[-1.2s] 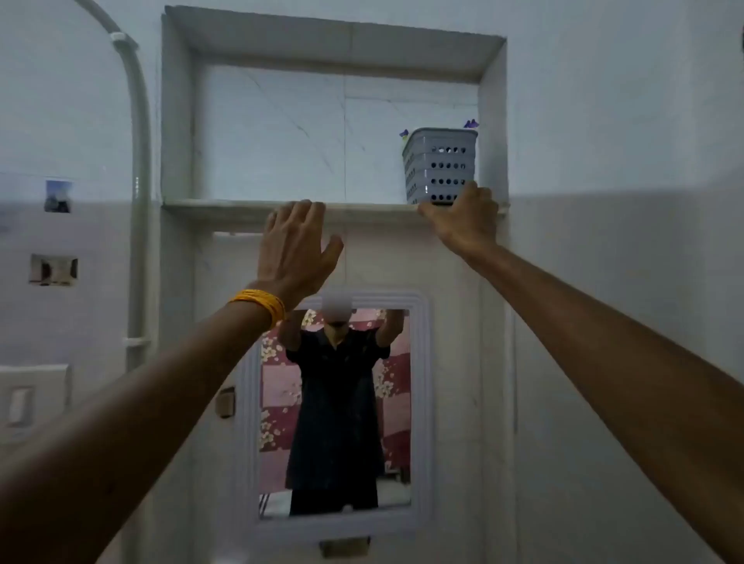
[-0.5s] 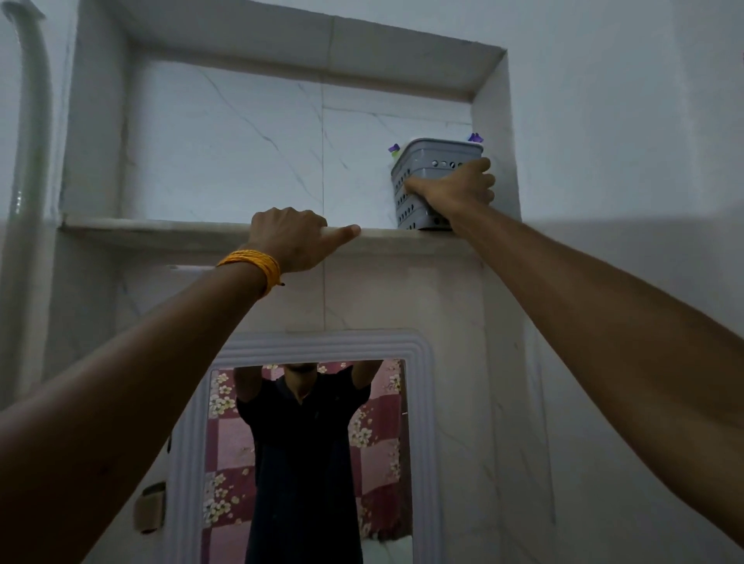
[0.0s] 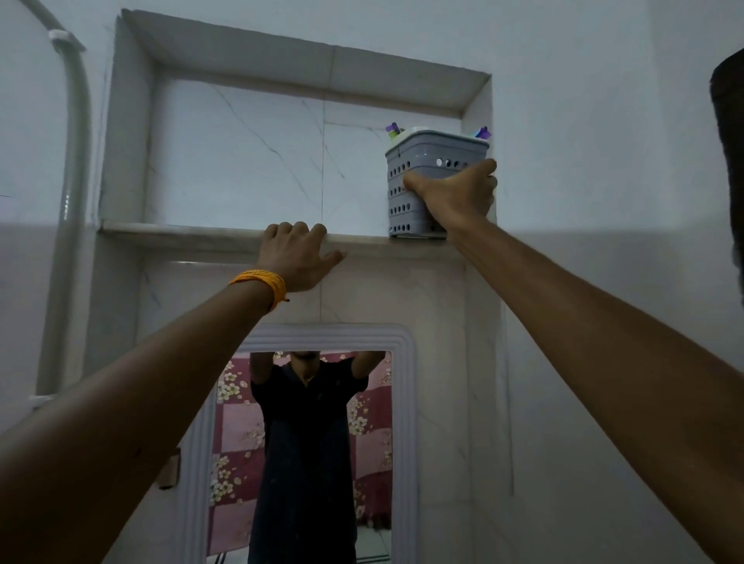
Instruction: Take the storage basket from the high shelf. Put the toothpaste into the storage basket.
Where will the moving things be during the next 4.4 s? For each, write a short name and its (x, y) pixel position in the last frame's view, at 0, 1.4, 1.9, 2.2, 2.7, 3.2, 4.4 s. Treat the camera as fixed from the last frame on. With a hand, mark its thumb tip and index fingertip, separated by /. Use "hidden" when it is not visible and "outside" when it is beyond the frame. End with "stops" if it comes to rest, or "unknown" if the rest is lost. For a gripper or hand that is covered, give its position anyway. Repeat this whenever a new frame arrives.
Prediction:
gray perforated storage basket: (435, 184) outside outside outside outside outside outside
left hand: (341, 252)/(318, 239) outside outside outside outside outside outside
right hand: (403, 177)/(470, 168) outside outside outside outside outside outside

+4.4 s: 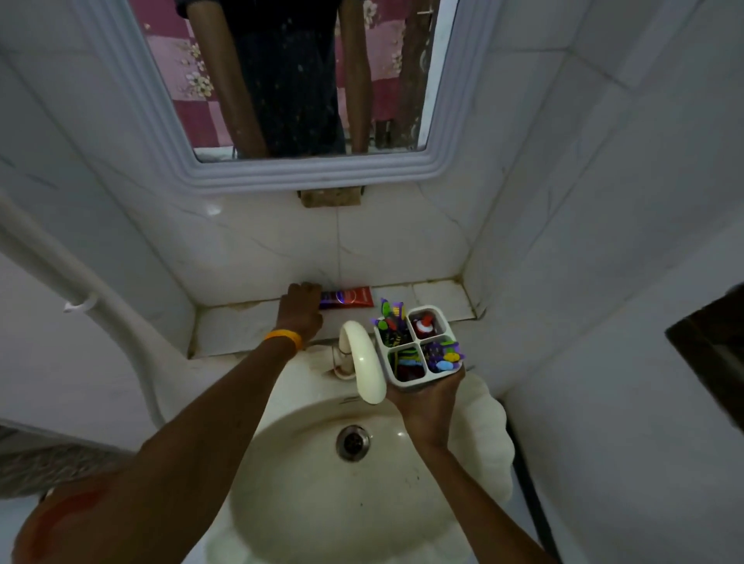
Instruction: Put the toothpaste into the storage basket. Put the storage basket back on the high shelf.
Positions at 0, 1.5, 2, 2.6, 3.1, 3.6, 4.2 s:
gray perforated storage basket: (418, 348) (424, 346) (428, 347) (438, 294) outside hidden hidden
red Closeup toothpaste tube: (425, 324) (426, 324) (428, 322) (451, 258) hidden hidden hidden
purple and red toothpaste tube with white cap: (339, 299) (417, 373) (419, 372) (436, 299) outside hidden hidden
left hand: (315, 315)/(316, 295) (422, 344)/(399, 333) (427, 350)/(412, 322) (359, 260)/(339, 251) outside unknown
right hand: (381, 386)/(439, 350) (381, 390)/(439, 347) (381, 387)/(440, 348) (403, 324)/(466, 287) outside unknown

